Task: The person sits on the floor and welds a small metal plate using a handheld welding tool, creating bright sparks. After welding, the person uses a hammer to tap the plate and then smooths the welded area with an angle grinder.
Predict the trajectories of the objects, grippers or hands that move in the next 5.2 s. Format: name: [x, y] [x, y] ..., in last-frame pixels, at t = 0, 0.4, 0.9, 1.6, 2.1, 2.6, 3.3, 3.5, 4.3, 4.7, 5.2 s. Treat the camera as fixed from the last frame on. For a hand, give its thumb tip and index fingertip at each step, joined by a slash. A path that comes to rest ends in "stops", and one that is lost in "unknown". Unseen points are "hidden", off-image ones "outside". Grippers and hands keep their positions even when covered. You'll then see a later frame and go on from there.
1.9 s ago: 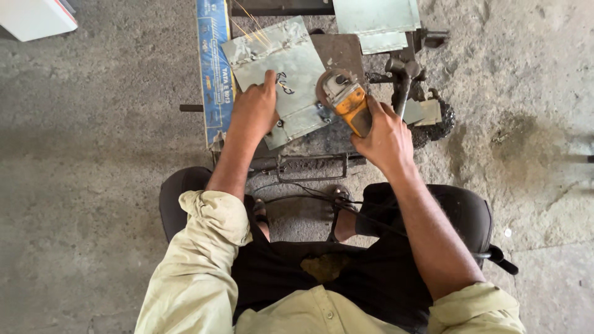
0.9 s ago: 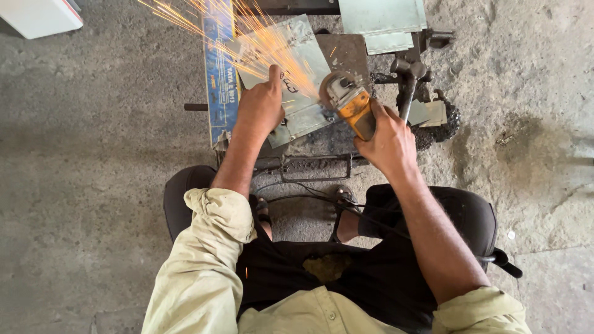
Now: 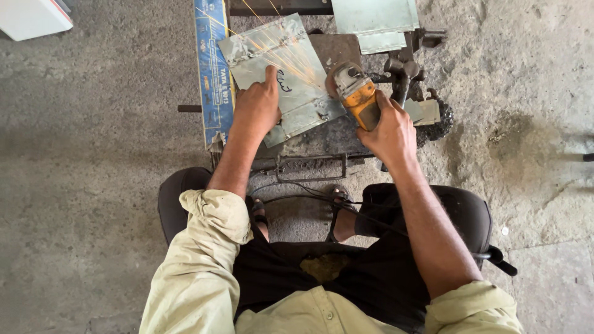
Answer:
orange angle grinder: [356, 94] [359, 91] [366, 91] [349, 107] [344, 115] [343, 116] [348, 110] [336, 115] [289, 118] [289, 116] [289, 112]
welded metal plate with black writing: [280, 80] [284, 81] [284, 81] [274, 81] [271, 82] [273, 80] [272, 82] [274, 80] [243, 83] stops
left hand: [268, 104]/[268, 70] [270, 106]/[268, 69] [270, 108]/[269, 72] [269, 107]/[267, 72] [266, 105]/[264, 74] [267, 105]/[264, 71] [264, 107]/[262, 71] [262, 103]/[255, 68] [196, 70]/[170, 43] [202, 73]/[166, 41] [202, 73]/[166, 41]
right hand: [363, 132]/[382, 90] [363, 131]/[384, 89] [367, 130]/[388, 88] [357, 146]/[372, 103] [356, 151]/[369, 108] [354, 152]/[367, 108] [356, 148]/[371, 106] [347, 152]/[360, 110] [311, 151]/[312, 106] [308, 150]/[310, 106] [308, 146]/[311, 105]

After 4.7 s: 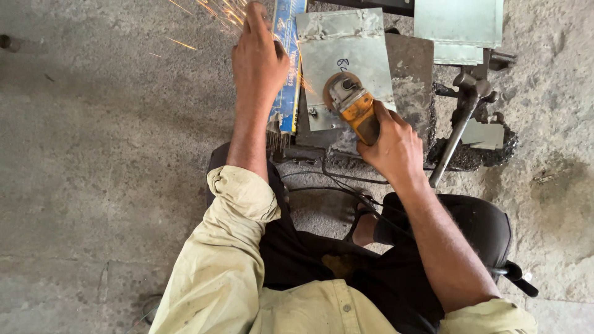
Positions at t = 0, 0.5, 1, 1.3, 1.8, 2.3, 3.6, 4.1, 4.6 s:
orange angle grinder: [354, 106] [354, 102] [353, 102] [348, 99] [346, 93] [337, 97] [462, 102] [467, 109] [464, 109]
welded metal plate with black writing: [344, 68] [344, 68] [344, 68] [344, 68] [344, 68] [344, 68] [392, 84] [413, 90] [384, 92]
left hand: [275, 42]/[251, 2] [275, 42]/[251, 1] [273, 42]/[256, 4] [276, 40]/[257, 1] [278, 41]/[259, 5] [277, 41]/[261, 6] [334, 76]/[321, 84] [355, 72]/[352, 31] [358, 61]/[334, 14]
right hand: [364, 145]/[378, 100] [364, 141]/[379, 99] [362, 139]/[376, 95] [358, 140]/[371, 94] [357, 133]/[372, 89] [351, 135]/[364, 91] [446, 143]/[487, 110] [452, 150]/[493, 116] [449, 150]/[493, 110]

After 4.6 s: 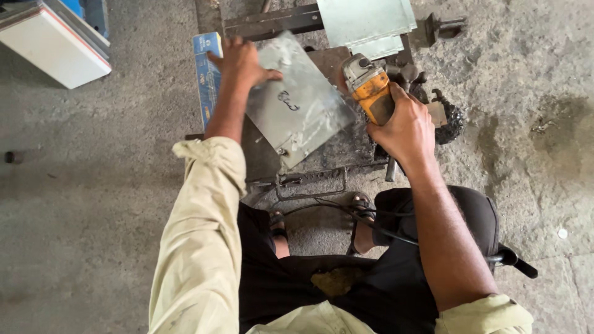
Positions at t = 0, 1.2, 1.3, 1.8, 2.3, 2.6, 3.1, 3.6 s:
orange angle grinder: [369, 88] [328, 110] [327, 110] [327, 105] [330, 115] [326, 118] [329, 119] [347, 113]
welded metal plate with black writing: [290, 99] [264, 97] [263, 95] [259, 95] [254, 92] [254, 92] [257, 91] [264, 83]
left hand: [280, 78]/[245, 47] [275, 122]/[265, 95] [275, 126]/[264, 96] [274, 132]/[263, 97] [275, 131]/[265, 100] [276, 133]/[266, 100] [276, 127]/[263, 96] [227, 92]/[193, 80]
right hand: [372, 128]/[394, 80] [349, 143]/[351, 99] [350, 142]/[351, 98] [348, 140]/[351, 96] [349, 147]/[352, 101] [347, 151]/[349, 105] [351, 149]/[352, 105] [363, 146]/[368, 101]

